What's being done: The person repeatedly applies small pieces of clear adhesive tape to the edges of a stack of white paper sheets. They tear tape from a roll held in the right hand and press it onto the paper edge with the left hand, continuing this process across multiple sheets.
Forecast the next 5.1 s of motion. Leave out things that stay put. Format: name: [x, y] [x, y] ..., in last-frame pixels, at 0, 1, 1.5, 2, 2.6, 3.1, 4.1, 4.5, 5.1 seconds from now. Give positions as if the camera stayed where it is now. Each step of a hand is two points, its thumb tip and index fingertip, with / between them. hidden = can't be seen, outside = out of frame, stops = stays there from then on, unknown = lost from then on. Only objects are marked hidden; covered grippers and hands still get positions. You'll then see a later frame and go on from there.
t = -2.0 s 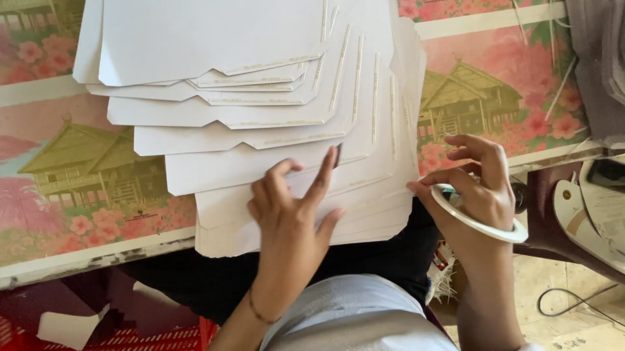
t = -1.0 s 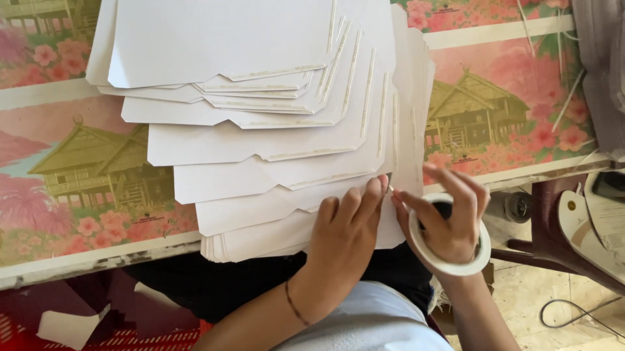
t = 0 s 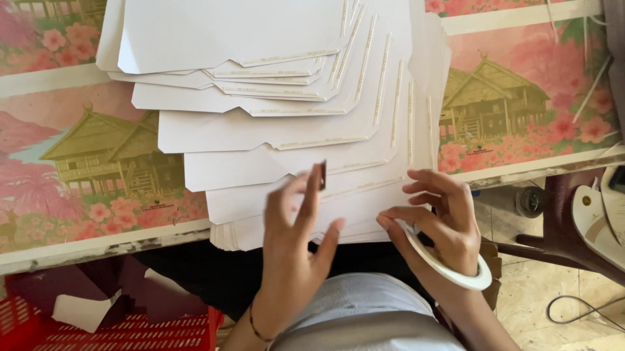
white tape roll: [445, 254] [502, 240] [504, 228] [541, 255] [471, 228] [469, 265] [498, 235] [508, 240] [470, 223]
small dark blade: [322, 175] [330, 163] [343, 164] [418, 185] [389, 176] [374, 164] [338, 166] [429, 176] [387, 178]
fanned pile of white paper sheets: [275, 96] [275, 96] [275, 96] [288, 92] [279, 95] [279, 95] [279, 95] [281, 99] [269, 96]
left hand: [345, 219]/[314, 173] [346, 217]/[327, 161] [347, 218]/[341, 162] [395, 207]/[418, 182] [370, 210]/[386, 175] [335, 195]/[369, 160] [339, 222]/[334, 164] [429, 240]/[425, 170] [361, 208]/[381, 177]
right hand: [383, 218]/[386, 211] [431, 202]/[442, 196] [434, 193]/[446, 198] [455, 198]/[474, 194] [415, 178]/[421, 185] [399, 221]/[400, 209] [430, 198]/[443, 201] [437, 199]/[450, 200] [414, 181]/[416, 180]

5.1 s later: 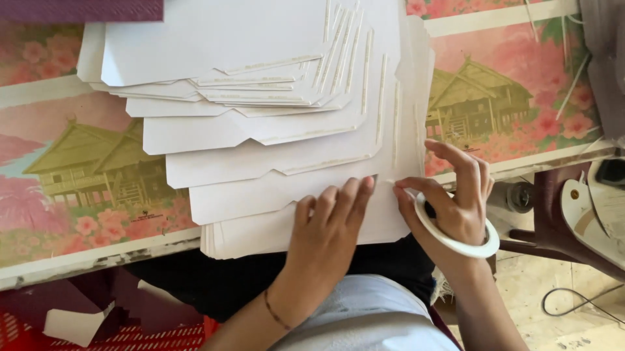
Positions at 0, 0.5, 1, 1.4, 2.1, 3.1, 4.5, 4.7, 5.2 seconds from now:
white tape roll: [456, 223] [446, 260] [398, 268] [489, 236] [503, 242] [480, 250] [418, 254] [415, 252] [492, 230]
small dark blade: [374, 181] [358, 172] [319, 176] [322, 176] [366, 171] [386, 232] [306, 164] [307, 162] [323, 162]
fanned pile of white paper sheets: [256, 101] [256, 101] [256, 101] [256, 101] [259, 99] [242, 93] stops
left hand: [350, 212]/[369, 180] [322, 203]/[351, 166] [324, 225]/[315, 174] [331, 225]/[318, 174] [327, 193]/[357, 172] [351, 237]/[382, 229] [329, 214]/[299, 164] [329, 216]/[300, 163] [343, 220]/[318, 160]
right hand: [400, 184]/[403, 183] [384, 221]/[383, 215] [340, 224]/[346, 230] [417, 200]/[430, 200] [424, 198]/[440, 196] [428, 210]/[436, 195] [353, 226]/[362, 226] [353, 220]/[363, 221] [424, 196]/[438, 196]

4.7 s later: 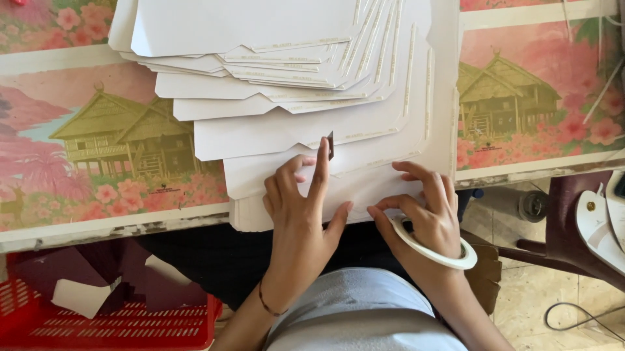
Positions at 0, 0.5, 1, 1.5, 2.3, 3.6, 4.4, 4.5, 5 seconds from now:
white tape roll: [434, 243] [516, 226] [533, 231] [497, 207] [430, 245] [520, 212] [456, 245] [440, 244] [503, 229]
small dark blade: [330, 145] [346, 147] [452, 159] [407, 169] [350, 150] [387, 125] [374, 141] [356, 145] [358, 150]
fanned pile of white paper sheets: [286, 81] [286, 81] [299, 79] [288, 78] [288, 78] [293, 73] [288, 76] stops
left hand: [347, 202]/[325, 144] [360, 207]/[343, 143] [452, 231]/[446, 155] [377, 200]/[404, 166] [344, 202]/[346, 147] [329, 150]/[381, 117] [352, 188]/[369, 136] [348, 198]/[352, 139] [357, 208]/[353, 146]
right hand: [372, 207]/[382, 209] [446, 188]/[462, 189] [458, 186]/[475, 186] [437, 170]/[439, 167] [371, 209]/[375, 210] [456, 168]/[462, 164] [394, 207]/[395, 204] [377, 210]/[377, 210] [435, 195]/[451, 189]

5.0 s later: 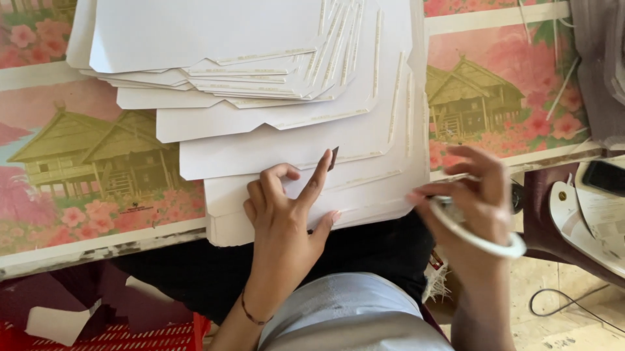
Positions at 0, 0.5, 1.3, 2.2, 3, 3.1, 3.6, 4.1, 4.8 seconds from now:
white tape roll: [476, 228] [489, 217] [459, 222] [425, 248] [506, 231] [488, 222] [457, 231] [422, 249] [485, 233]
small dark blade: [333, 158] [403, 141] [399, 163] [328, 162] [373, 160] [355, 144] [396, 174] [320, 157] [322, 165]
left hand: [336, 215]/[327, 154] [404, 198]/[397, 136] [387, 187]/[397, 161] [333, 217]/[324, 160] [332, 184]/[366, 158] [295, 177]/[346, 140] [379, 201]/[393, 173] [318, 204]/[316, 155] [333, 220]/[319, 161]
right hand: [410, 198]/[425, 192] [424, 183]/[438, 187] [408, 178]/[410, 179] [365, 219]/[367, 198] [439, 190]/[456, 190] [421, 186]/[434, 185] [402, 186]/[408, 190] [361, 221]/[364, 218] [420, 198]/[435, 200]

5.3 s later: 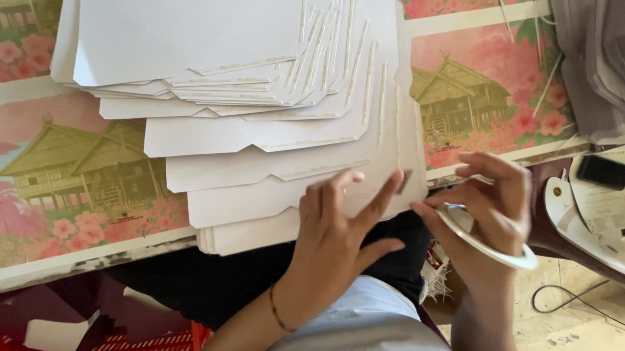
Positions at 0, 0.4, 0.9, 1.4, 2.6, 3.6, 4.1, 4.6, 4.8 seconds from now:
white tape roll: [486, 236] [453, 215] [450, 223] [432, 250] [472, 228] [461, 220] [461, 265] [408, 264] [398, 267]
small dark blade: [404, 181] [336, 155] [380, 179] [357, 171] [369, 155] [379, 173] [392, 162] [313, 194] [273, 194]
fanned pile of white paper sheets: [242, 101] [235, 92] stops
left hand: [406, 243]/[400, 177] [303, 178]/[331, 150] [361, 208]/[377, 176] [321, 200]/[350, 166] [368, 209]/[364, 150] [357, 203]/[375, 172] [382, 188]/[390, 159] [287, 220]/[309, 190] [252, 227]/[263, 192]
right hand: [416, 200]/[433, 199] [399, 183]/[401, 180] [398, 187]/[398, 184] [380, 216]/[381, 208] [408, 197]/[423, 198] [414, 173]/[413, 176] [409, 212]/[414, 209] [350, 225]/[346, 219] [338, 228]/[335, 221]

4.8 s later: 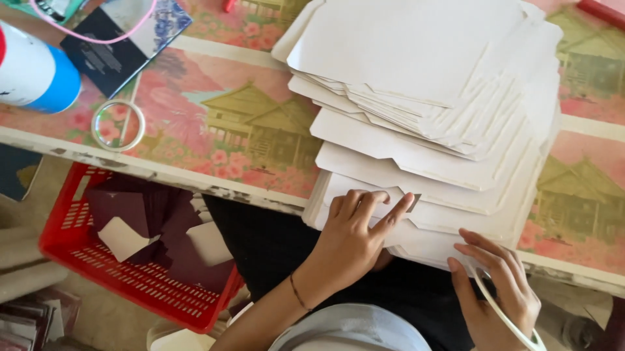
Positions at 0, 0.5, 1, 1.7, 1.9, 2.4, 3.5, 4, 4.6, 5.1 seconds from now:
white tape roll: [508, 312] [514, 314] [497, 303] [542, 315] [573, 321] [606, 332] [494, 305] [532, 315] [568, 321] [575, 303]
small dark blade: [414, 202] [433, 212] [414, 190] [428, 197] [427, 198] [521, 242] [434, 193] [432, 199] [499, 225] [464, 189]
fanned pile of white paper sheets: [420, 101] [420, 101] [420, 101] [420, 101] [420, 101] [439, 127] [422, 122] stops
left hand: [377, 221]/[412, 196] [403, 237]/[432, 206] [413, 236]/[413, 187] [423, 244]/[428, 193] [419, 246]/[429, 194] [496, 278]/[522, 234] [414, 236]/[436, 190] [416, 246]/[432, 195] [481, 260]/[497, 217] [405, 195]/[465, 181]
right hand: [454, 256]/[457, 247] [466, 260]/[465, 257] [441, 258]/[445, 259] [482, 264]/[495, 261] [515, 266]/[527, 271] [544, 269]/[557, 271] [442, 257]/[444, 255] [479, 262]/[486, 259] [510, 263]/[525, 271] [523, 246]/[530, 246]

